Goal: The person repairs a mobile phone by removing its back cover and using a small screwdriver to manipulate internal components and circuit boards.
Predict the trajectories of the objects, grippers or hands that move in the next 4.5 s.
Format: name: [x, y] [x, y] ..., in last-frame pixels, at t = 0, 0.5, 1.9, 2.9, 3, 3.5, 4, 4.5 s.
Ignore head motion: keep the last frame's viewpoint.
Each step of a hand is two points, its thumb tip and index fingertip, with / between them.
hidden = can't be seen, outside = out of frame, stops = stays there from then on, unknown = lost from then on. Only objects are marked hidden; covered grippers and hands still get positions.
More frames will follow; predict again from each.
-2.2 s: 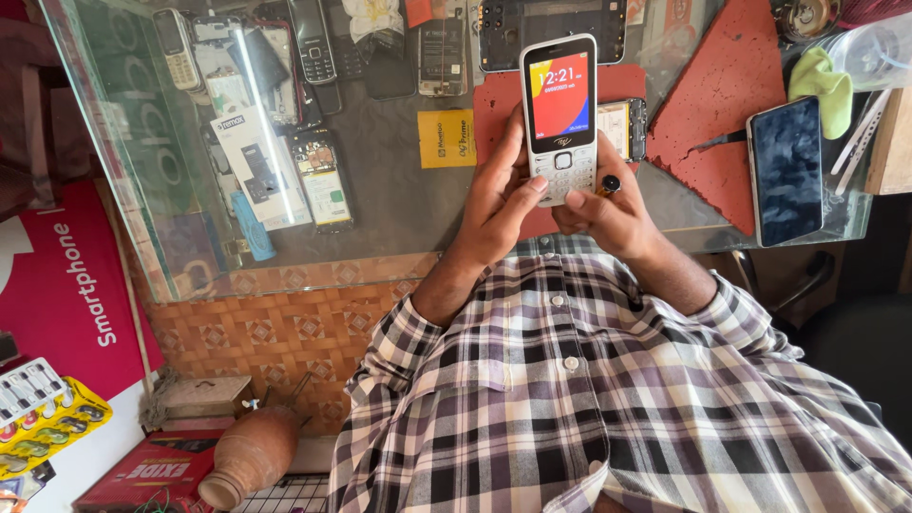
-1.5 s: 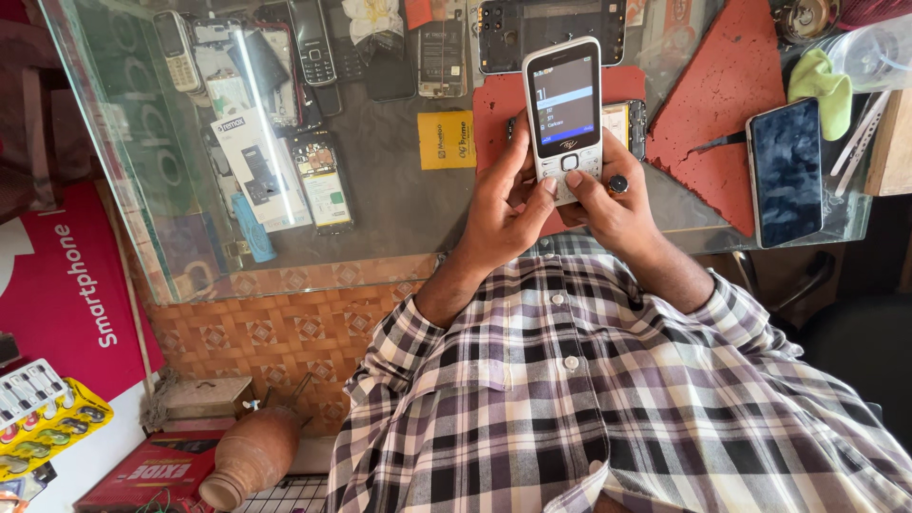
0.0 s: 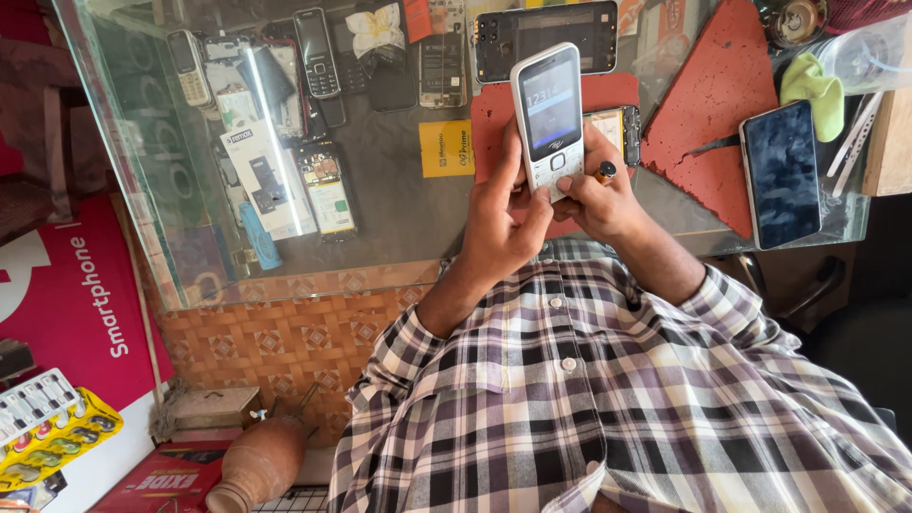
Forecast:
left hand: [541, 188]/[516, 115] [546, 201]/[511, 122] [535, 207]/[513, 119] [537, 202]/[513, 120] [545, 193]/[514, 115] [551, 193]/[517, 116] [539, 195]/[521, 120] [542, 179]/[527, 130]
right hand: [565, 179]/[548, 127] [582, 184]/[537, 130] [583, 190]/[541, 145] [585, 198]/[541, 147] [581, 196]/[540, 146] [581, 188]/[545, 148] [572, 188]/[546, 146] [578, 156]/[555, 146]

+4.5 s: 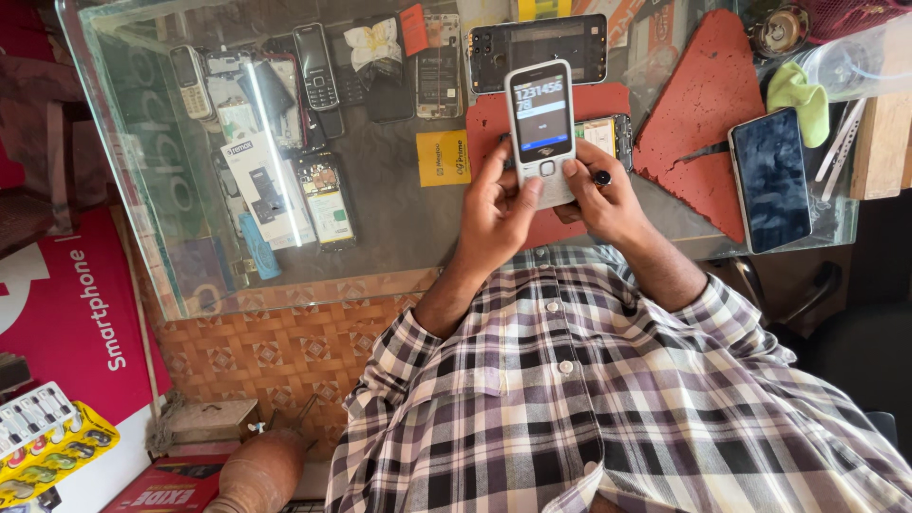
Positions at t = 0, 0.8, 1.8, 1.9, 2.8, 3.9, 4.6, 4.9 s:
white keypad phone: [542, 135] [399, 148] [401, 140] stops
opened smartphone with exposed battery: [591, 140] [591, 140] [573, 137] [571, 139] [634, 131] [560, 152] [559, 152] [577, 172]
small orange screwdriver: hidden hidden [555, 161] [553, 161] hidden [635, 133] [629, 129] [626, 158]
left hand: [535, 184]/[520, 136] [401, 156]/[382, 138] [528, 188]/[505, 118] [527, 188]/[505, 118] [549, 184]/[526, 117] [515, 179]/[507, 156] [538, 174]/[508, 104] [472, 143]/[474, 128]
right hand: [570, 161]/[548, 151] [608, 204]/[621, 188] [544, 173]/[576, 153] [541, 176]/[571, 155] [536, 188]/[529, 171] [604, 171]/[616, 133] [606, 139]/[620, 133] [643, 171]/[643, 160]

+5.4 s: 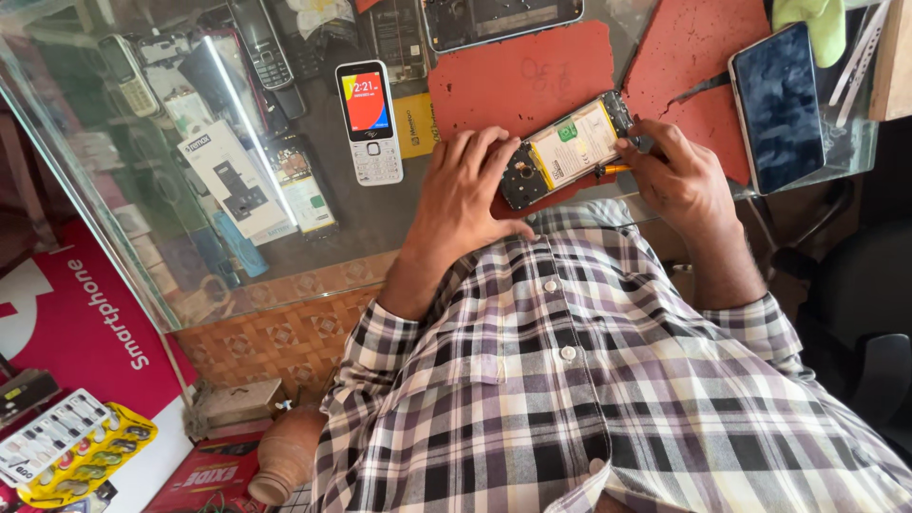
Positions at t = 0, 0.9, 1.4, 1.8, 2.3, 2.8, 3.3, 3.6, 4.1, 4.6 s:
opened smartphone with exposed battery: [566, 150] [550, 128] [562, 123] [585, 121] [587, 121] [587, 115] [594, 111] [598, 107] [582, 102] [556, 108]
small orange screwdriver: [616, 168] [526, 151] hidden hidden hidden hidden hidden hidden hidden [523, 137]
left hand: [529, 224]/[511, 146] [502, 174]/[469, 112] [512, 168]/[480, 108] [520, 166]/[493, 109] [514, 169]/[492, 113] [516, 164]/[490, 115] [530, 169]/[501, 108] [525, 167]/[500, 105] [517, 159]/[495, 99] [496, 158]/[474, 99]
right hand: [639, 164]/[620, 146] [518, 167]/[545, 144] [515, 184]/[514, 168] [509, 187]/[506, 178] [511, 187]/[501, 166] [521, 185]/[507, 171] [530, 183]/[522, 166] [517, 188]/[512, 170] [512, 187]/[494, 159] [529, 152]/[544, 114]

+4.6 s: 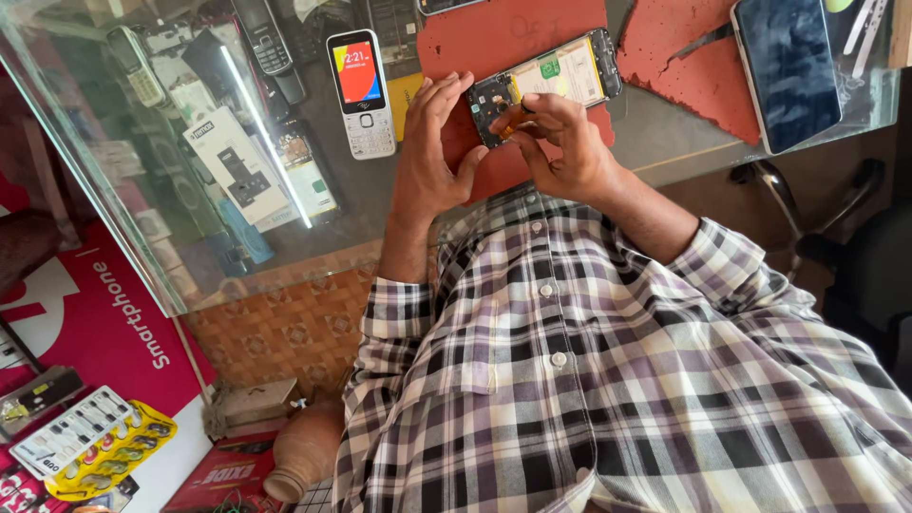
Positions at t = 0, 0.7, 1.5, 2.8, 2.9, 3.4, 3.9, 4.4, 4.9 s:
opened smartphone with exposed battery: [544, 88] [539, 100] [541, 98] [536, 111] [539, 110] [558, 102] [559, 90] [547, 91] [555, 95]
small orange screwdriver: [513, 120] [613, 43] [540, 99] [552, 81] [570, 68] [649, 56] [613, 64] [574, 72] [537, 83]
left hand: [488, 143]/[461, 84] [492, 30]/[486, 13] [523, 165]/[478, 90] [524, 166]/[484, 89] [525, 168]/[487, 88] [546, 146]/[503, 72] [526, 108]/[495, 69] [523, 105]/[493, 69] [528, 120]/[498, 75]
right hand: [521, 135]/[531, 95] [596, 61]/[675, 12] [536, 112]/[565, 77] [548, 97]/[580, 44] [555, 88]/[606, 25] [644, 80]/[640, 62] [730, 104]/[723, 101] [571, 86]/[574, 85] [529, 107]/[538, 98]

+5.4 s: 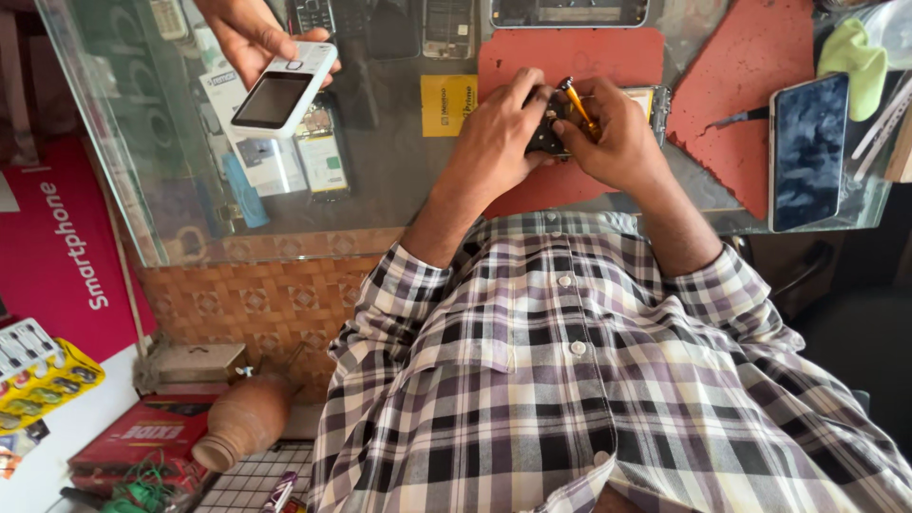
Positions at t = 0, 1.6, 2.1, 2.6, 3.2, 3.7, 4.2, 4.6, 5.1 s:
opened smartphone with exposed battery: [596, 121] [564, 134] [563, 125] [554, 124] [556, 120] [558, 124] stops
small orange screwdriver: [579, 105] hidden [565, 48] [545, 48] [553, 47] [590, 52] [594, 124] [598, 123] [602, 120]
left hand: [550, 159]/[550, 91] [538, 177]/[535, 100] [533, 169]/[527, 95] [520, 173]/[496, 108] [520, 171]/[501, 101] [524, 173]/[512, 99] [515, 178]/[509, 108] [519, 174]/[509, 109] [516, 171]/[517, 103]
right hand: [557, 126]/[564, 100] [574, 94]/[594, 62] [556, 54]/[587, 20] [532, 55]/[567, 23] [538, 62]/[574, 27] [565, 66]/[599, 36] [591, 129]/[609, 102] [595, 129]/[607, 100] [599, 126]/[611, 97]

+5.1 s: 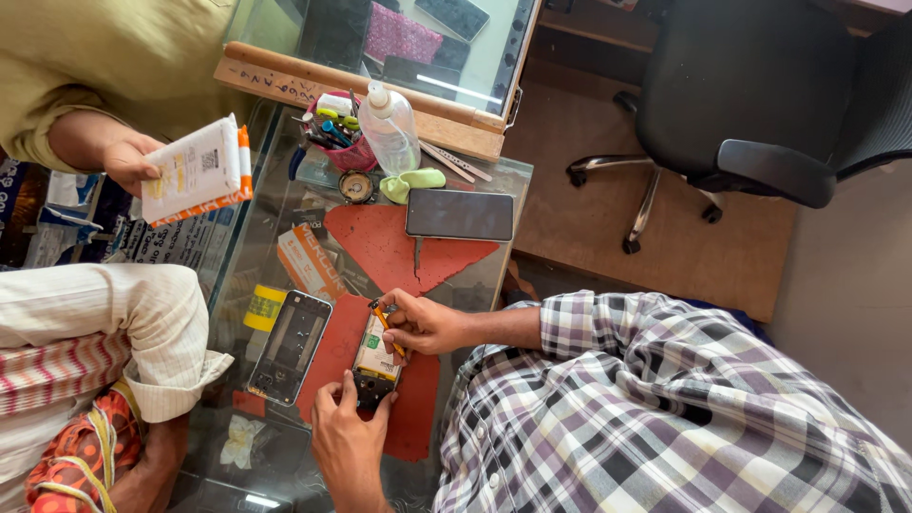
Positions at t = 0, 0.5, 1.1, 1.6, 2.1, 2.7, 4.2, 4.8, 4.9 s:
left hand: [393, 398]/[348, 374] [390, 414]/[348, 375] [375, 417]/[342, 377] [378, 415]/[339, 378] [375, 409]/[343, 373] [374, 406]/[357, 373] [362, 378]/[353, 382] stops
right hand: [388, 334]/[378, 315] [388, 339]/[378, 320] [384, 337]/[374, 318] [383, 339]/[373, 321] [383, 335]/[373, 316] [382, 333]/[372, 313] [398, 345]/[385, 336] stops

